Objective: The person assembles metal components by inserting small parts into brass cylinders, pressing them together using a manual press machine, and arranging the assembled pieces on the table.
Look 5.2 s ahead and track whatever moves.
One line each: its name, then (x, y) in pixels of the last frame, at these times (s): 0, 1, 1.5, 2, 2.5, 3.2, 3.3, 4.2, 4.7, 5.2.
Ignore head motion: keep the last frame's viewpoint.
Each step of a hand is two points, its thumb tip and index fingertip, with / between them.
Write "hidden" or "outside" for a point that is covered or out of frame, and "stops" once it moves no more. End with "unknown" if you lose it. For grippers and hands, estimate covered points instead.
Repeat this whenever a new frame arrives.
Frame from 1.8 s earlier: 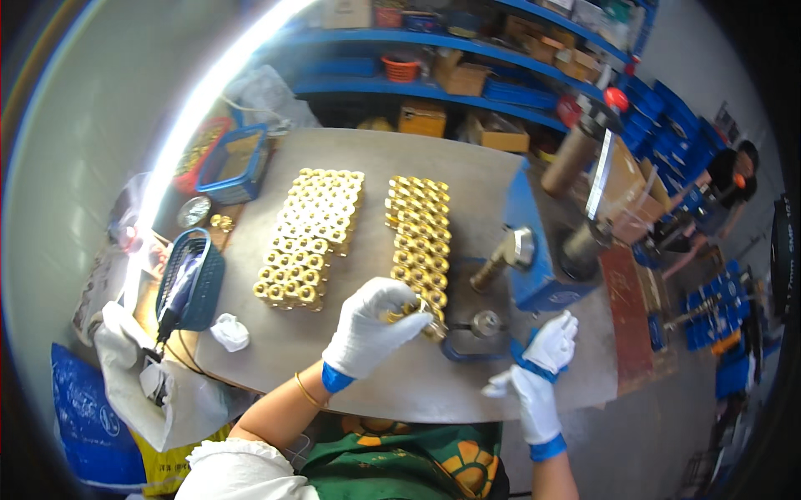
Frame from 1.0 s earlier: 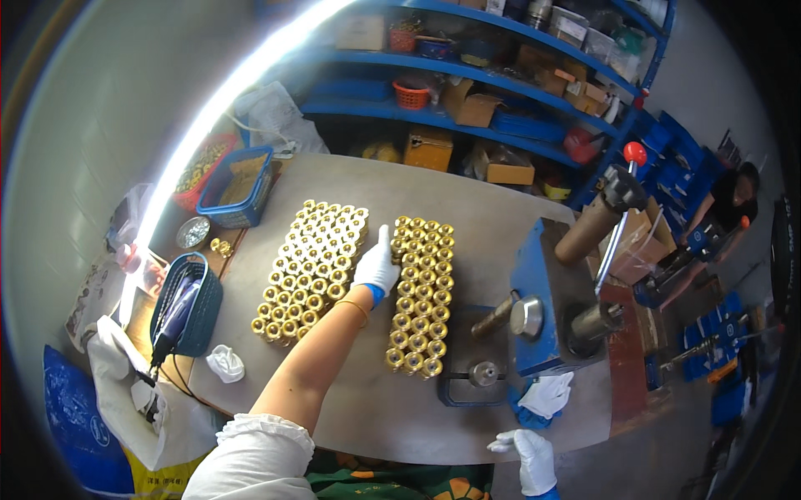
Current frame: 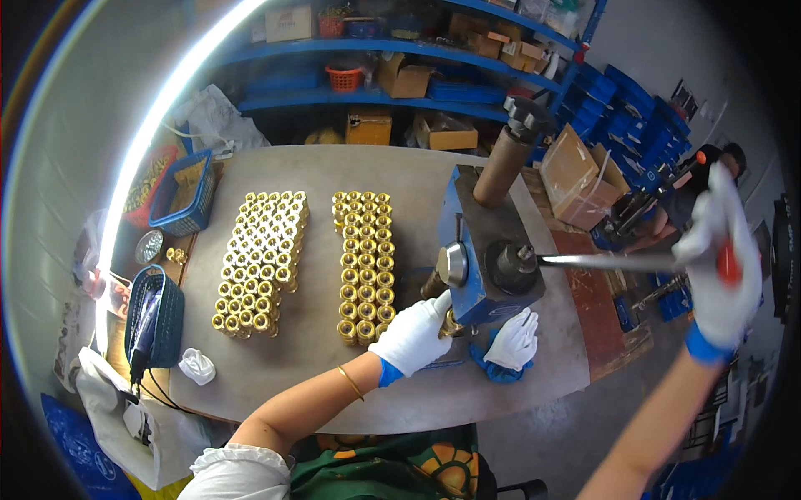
press lever with red ball knob: (641, 262) (584, 189) (546, 167) (546, 167) (546, 167) (546, 167) (546, 167) (546, 167) (621, 307) (517, 353)
brass cylinder: (448, 322) (447, 320) (450, 360) (450, 395) (430, 367) (279, 287) hidden hidden hidden hidden
brass cylinder: hidden hidden hidden hidden hidden hidden hidden (431, 311) (446, 328) (445, 333)
left hand: (448, 331)/(457, 297) (468, 328)/(461, 304) (438, 355)/(437, 345) (446, 372)/(451, 351) (409, 360)/(406, 351) (301, 294)/(291, 262) (318, 274)/(305, 237) (434, 325)/(433, 285) (449, 335)/(448, 311) (447, 342)/(445, 297)
right hand: (735, 220)/(709, 177) (672, 163)/(653, 156) (470, 368)/(459, 366) (462, 400)/(456, 374) (460, 358)/(438, 389) (470, 386)/(456, 394) (472, 386)/(459, 393) (536, 279)/(526, 271) (713, 312)/(691, 265) (492, 372)/(500, 381)

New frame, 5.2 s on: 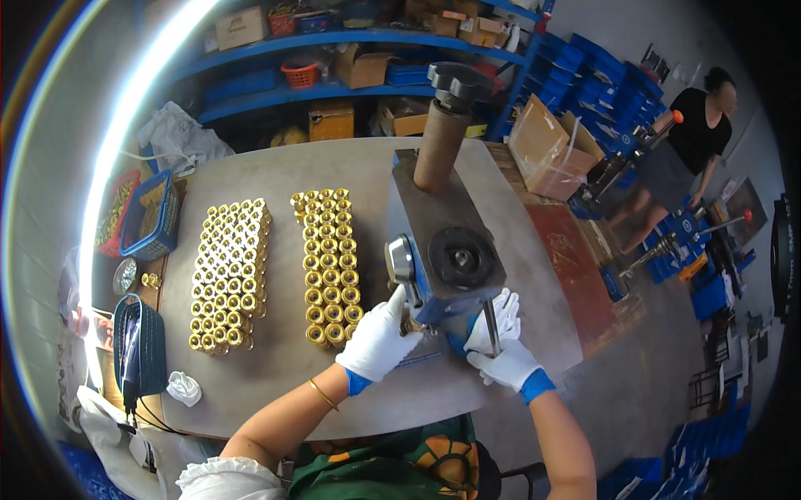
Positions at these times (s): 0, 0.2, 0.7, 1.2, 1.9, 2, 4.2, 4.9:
press lever with red ball knob: (493, 335) (533, 340) (488, 133) (488, 133) (488, 133) (488, 133) (568, 314) (543, 349)
brass cylinder: (412, 325) (406, 318) (420, 333) (432, 383) (411, 369) (409, 368) hidden hidden
left hand: (416, 334)/(406, 289) (422, 325)/(414, 285) (407, 327)/(403, 315) (425, 365)/(424, 350) (385, 359)/(388, 359) (380, 359)/(383, 359) (414, 330)/(401, 289) (417, 324)/(400, 279)
right hand: (469, 358)/(480, 365) (529, 391)/(528, 327) (461, 321)/(455, 335) (447, 370)/(440, 356) (427, 360)/(416, 386) (429, 360)/(414, 387) (604, 378)/(612, 310) (545, 393)/(539, 328)

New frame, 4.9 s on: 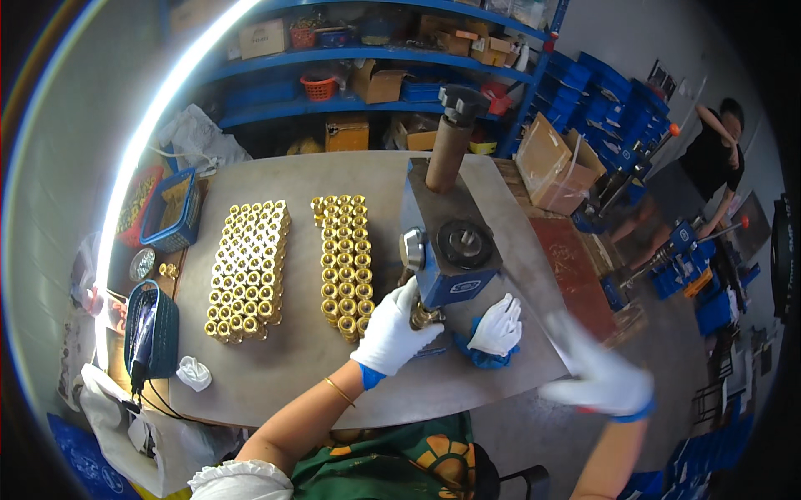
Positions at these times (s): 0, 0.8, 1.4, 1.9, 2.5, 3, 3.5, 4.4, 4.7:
press lever with red ball knob: (551, 344) (505, 149) (505, 149) (505, 149) (505, 149) (505, 149) (588, 261) (607, 262) (501, 152)
brass cylinder: (424, 315) (442, 361) (424, 375) (312, 344) (268, 325) (268, 325) (268, 325) hidden hidden
brass cylinder: hidden hidden hidden hidden (330, 323) (408, 311) (423, 315) (432, 315) (439, 326)
left hand: (434, 322)/(421, 278) (426, 352)/(427, 343) (415, 356)/(422, 356) (334, 351)/(316, 328) (341, 328)/(312, 284) (414, 324)/(407, 276) (433, 327)/(430, 286) (440, 320)/(433, 295) (418, 315)/(412, 300)
right hand: (551, 383)/(547, 324) (453, 370)/(446, 368) (446, 390)/(432, 378) (456, 380)/(443, 393) (471, 382)/(456, 392) (518, 283)/(507, 274) (694, 231)/(665, 207) (697, 242)/(645, 199) (506, 230)/(497, 216)

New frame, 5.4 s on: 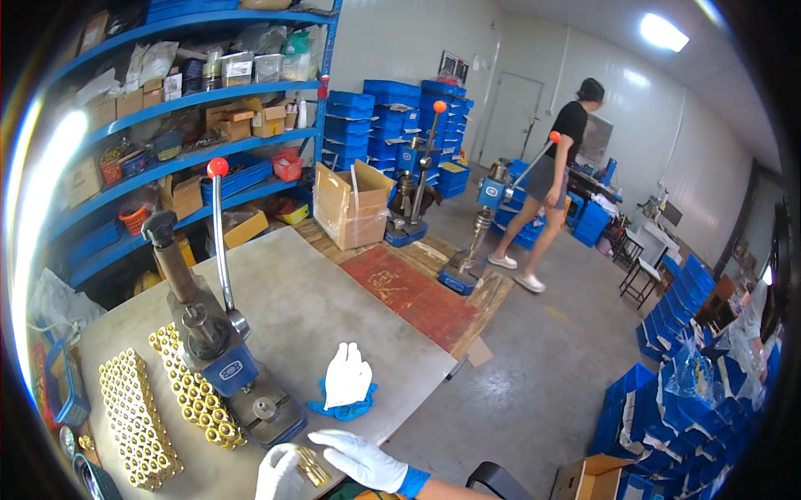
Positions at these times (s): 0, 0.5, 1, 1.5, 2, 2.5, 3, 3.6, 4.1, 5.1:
press lever with red ball knob: (220, 244) (220, 244) (220, 244) (220, 244) (220, 244) (220, 244) (251, 304) (311, 385) (223, 223) (219, 244)
brass cylinder: (310, 466) (290, 460) (177, 397) (147, 350) (144, 351) (141, 351) (141, 351) (141, 351) (141, 351) hidden
brass cylinder: hidden hidden hidden (163, 344) (163, 348) (248, 401) (267, 407) (264, 418) (261, 400) hidden
left hand: (297, 455)/(301, 445) (277, 457)/(284, 455) (182, 395)/(163, 377) (149, 352)/(138, 329) (171, 359)/(153, 325) (262, 411)/(248, 390) (276, 412)/(257, 397) (276, 424)/(260, 407) (269, 406)/(254, 386) (300, 460)/(304, 454)
right hand: (326, 456)/(316, 441) (318, 480)/(300, 466) (335, 435)/(333, 445) (352, 434)/(349, 438) (348, 438)/(347, 442) (319, 346)/(310, 346) (376, 177)/(295, 207) (331, 421)/(343, 422) (248, 191)/(224, 200) (340, 469)/(334, 474)

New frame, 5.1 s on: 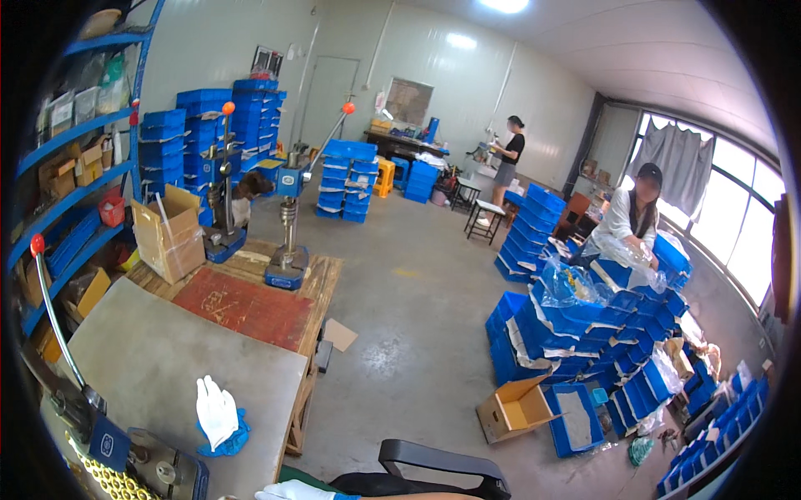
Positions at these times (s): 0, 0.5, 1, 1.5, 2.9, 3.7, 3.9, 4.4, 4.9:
left hand: outside/(227, 499) outside/(262, 497) outside unknown
right hand: outside outside (255, 497)/outside (243, 496)/(240, 495) (244, 448)/(241, 452) (285, 451)/(283, 456) (269, 469)/(267, 470) unknown

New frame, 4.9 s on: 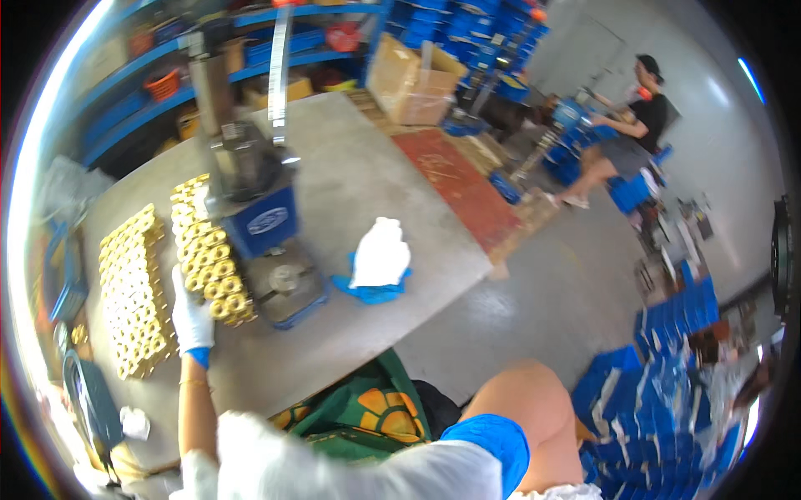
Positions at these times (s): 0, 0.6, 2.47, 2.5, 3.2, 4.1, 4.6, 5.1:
press lever with red ball knob: (279, 72) (279, 72) (428, 111) (414, 63) (283, 71) stops
brass cylinder: hidden (294, 268) (281, 280) (277, 274) (304, 307) (316, 340) (280, 321) (149, 227)
left hand: (207, 295)/(173, 266) (303, 278)/(289, 248) (292, 281)/(277, 258) (292, 279)/(278, 255) (280, 299)/(276, 290) (305, 327)/(320, 317) (259, 323)/(251, 308) (153, 237)/(134, 200)
right hand: outside (360, 281)/(362, 287) (570, 172)/(437, 113) (514, 65)/(411, 48) (336, 303)/(317, 329) (340, 363)/(328, 347) (320, 319)/(317, 332) (369, 295)/(368, 293)

